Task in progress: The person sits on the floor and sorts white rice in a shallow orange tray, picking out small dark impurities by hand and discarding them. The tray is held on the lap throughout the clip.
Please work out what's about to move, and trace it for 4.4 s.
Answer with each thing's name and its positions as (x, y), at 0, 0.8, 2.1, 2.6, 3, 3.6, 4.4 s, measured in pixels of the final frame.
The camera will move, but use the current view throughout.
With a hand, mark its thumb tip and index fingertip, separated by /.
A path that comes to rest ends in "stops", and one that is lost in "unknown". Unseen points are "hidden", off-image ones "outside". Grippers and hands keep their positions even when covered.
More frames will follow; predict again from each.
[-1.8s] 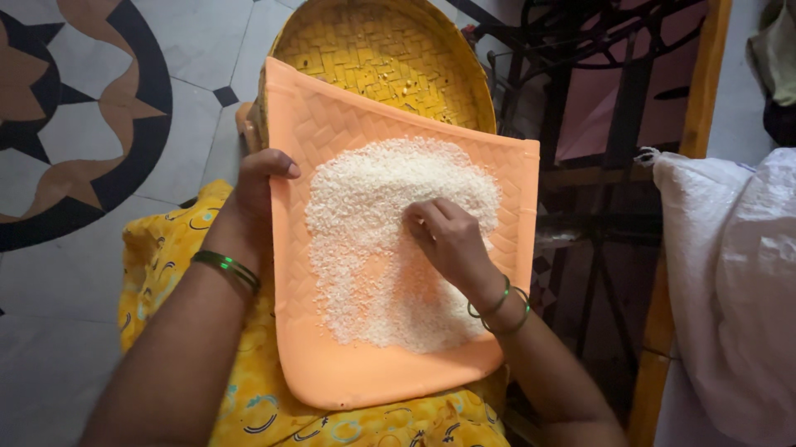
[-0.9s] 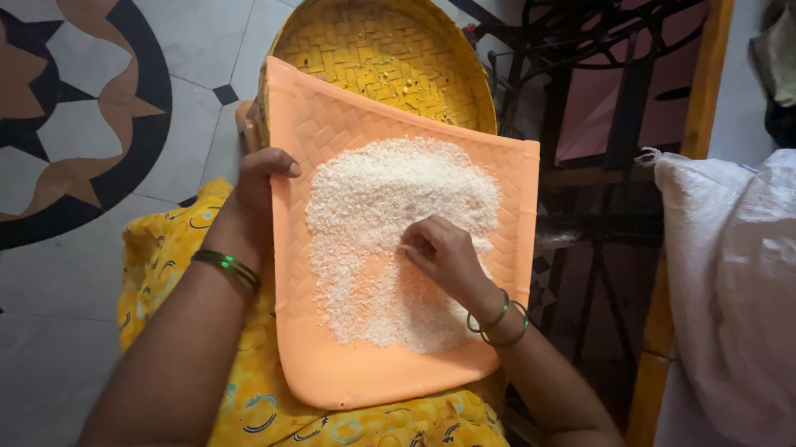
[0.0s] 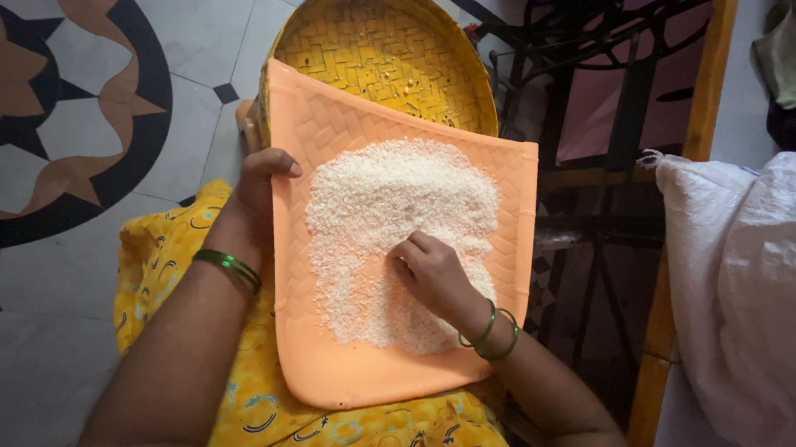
left hand: (292, 167)/(323, 136) (293, 165)/(306, 150) (293, 163)/(314, 141) (295, 167)/(310, 151) (296, 166)/(322, 143) (300, 163)/(313, 151) (299, 161)/(317, 147)
right hand: (394, 261)/(396, 258) (460, 170)/(454, 166) (388, 278)/(394, 273) (471, 179)/(478, 168) (393, 261)/(395, 257) (396, 277)/(398, 274) (448, 188)/(449, 187)

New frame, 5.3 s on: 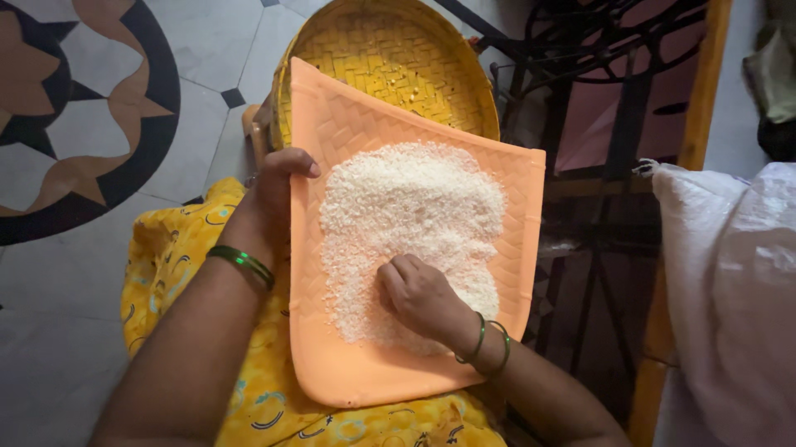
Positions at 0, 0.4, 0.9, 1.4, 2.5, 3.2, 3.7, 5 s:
left hand: (309, 165)/(321, 148) (309, 166)/(319, 151) (306, 170)/(321, 144) (310, 170)/(341, 138) (310, 167)/(329, 144) (306, 167)/(317, 150) (308, 165)/(330, 147) (311, 168)/(341, 155)
right hand: (387, 282)/(391, 281) (467, 179)/(469, 174) (406, 217)/(407, 208) (440, 223)/(430, 228) (377, 362)/(374, 354) (430, 217)/(428, 209) (420, 218)/(422, 212) (370, 236)/(373, 233)

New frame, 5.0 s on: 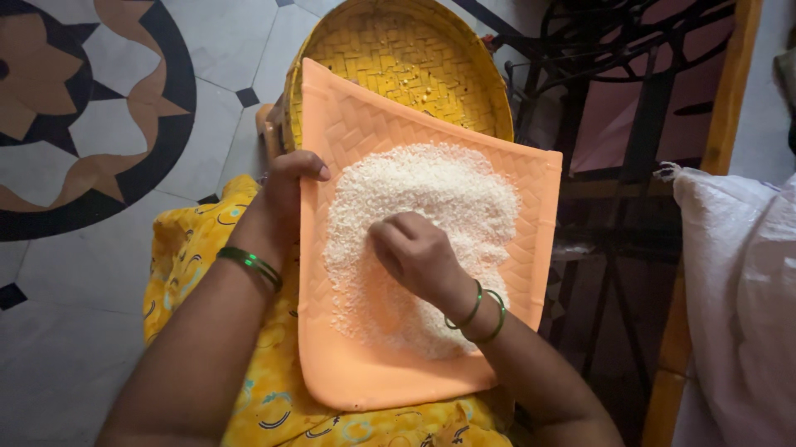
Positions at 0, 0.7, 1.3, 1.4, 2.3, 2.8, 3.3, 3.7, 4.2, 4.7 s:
left hand: (320, 170)/(350, 157) (318, 171)/(361, 144) (320, 172)/(358, 148) (318, 169)/(354, 146) (316, 163)/(321, 148) (313, 164)/(333, 141) (314, 161)/(327, 134) (316, 167)/(333, 118) (312, 165)/(321, 109) (319, 168)/(341, 137)
right hand: (378, 238)/(381, 235) (358, 245)/(354, 237) (358, 242)/(359, 235) (355, 246)/(352, 238) (478, 187)/(476, 177) (446, 359)/(443, 354) (471, 256)/(458, 244) (396, 314)/(395, 309) (393, 302)/(396, 297) (375, 327)/(370, 322)

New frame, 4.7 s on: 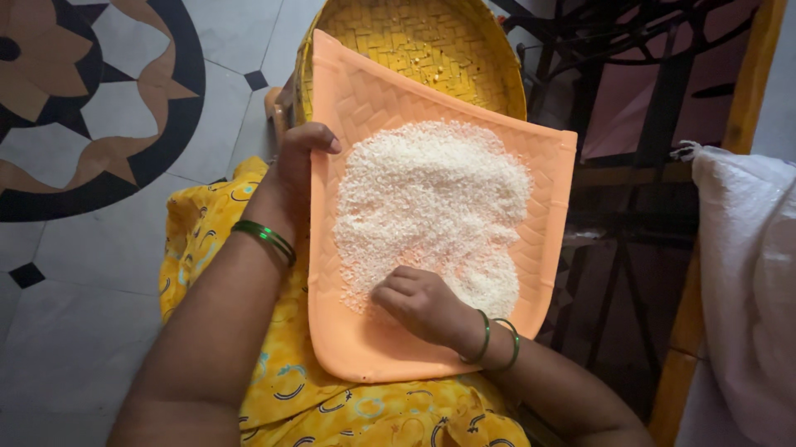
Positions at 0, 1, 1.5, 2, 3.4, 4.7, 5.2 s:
left hand: (331, 140)/(352, 111) (331, 141)/(360, 117) (331, 137)/(356, 115) (333, 139)/(341, 88) (326, 139)/(345, 118) stops
right hand: (385, 304)/(380, 299) (376, 306)/(369, 300) (365, 309)/(369, 305) (505, 134)/(518, 114) (467, 196)/(472, 199) (461, 224)/(462, 230) (505, 228)/(491, 234)

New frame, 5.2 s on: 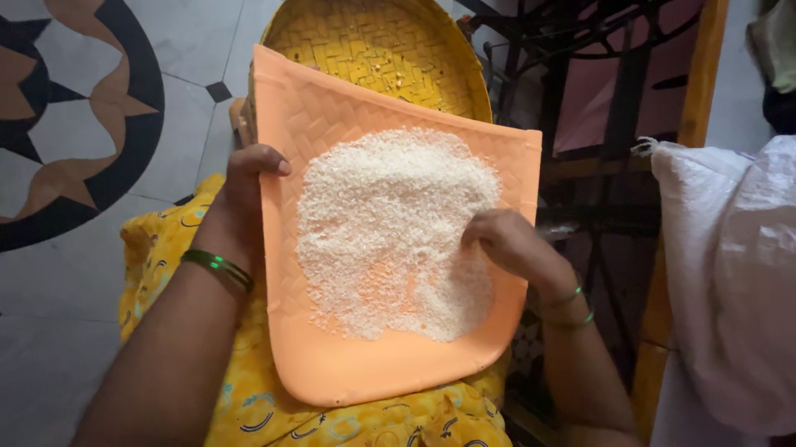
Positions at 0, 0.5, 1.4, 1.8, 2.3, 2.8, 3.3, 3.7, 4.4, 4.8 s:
left hand: (279, 165)/(305, 131) (280, 162)/(324, 123) (285, 160)/(292, 138) (285, 158)/(297, 123) (284, 161)/(298, 124) (286, 158)/(293, 139) (287, 162)/(313, 121) (287, 171)/(311, 143) (287, 167)/(327, 126) (284, 161)/(301, 136)
right hand: (478, 234)/(464, 242) (416, 219)/(384, 213) (413, 232)/(407, 223) (403, 255)/(396, 247) (418, 200)/(417, 207) (424, 162)/(419, 151) (421, 157)/(420, 154) (441, 139)/(439, 127) (351, 288)/(323, 272) (434, 219)/(425, 205)

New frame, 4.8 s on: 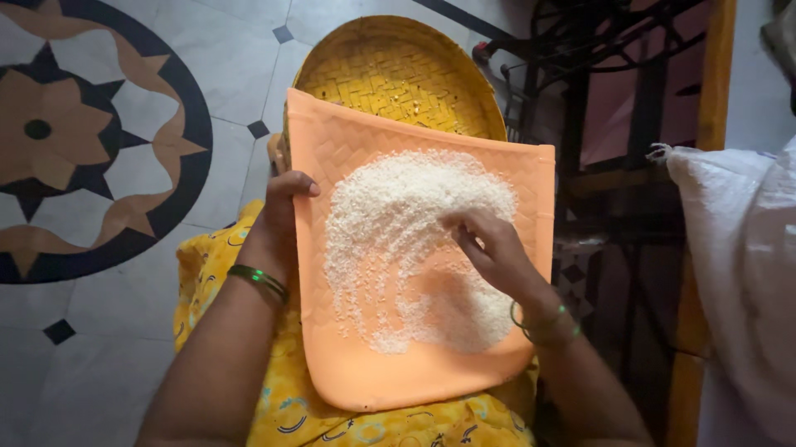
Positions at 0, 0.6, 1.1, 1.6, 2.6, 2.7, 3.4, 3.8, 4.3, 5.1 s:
left hand: (309, 187)/(324, 164) (311, 191)/(330, 167) (312, 187)/(331, 169) (309, 192)/(330, 163) (314, 190)/(343, 156) (314, 192)/(343, 154) (308, 187)/(339, 150) (310, 185)/(353, 149) (311, 181)/(341, 147) (318, 177)/(333, 160)
right hand: (449, 234)/(440, 221) (401, 248)/(403, 239) (441, 183)/(437, 173) (413, 280)/(427, 279) (371, 336)/(370, 331) (356, 302)/(339, 289) (507, 284)/(493, 286) (492, 304)/(484, 312) (472, 249)/(450, 230) (431, 237)/(412, 217)

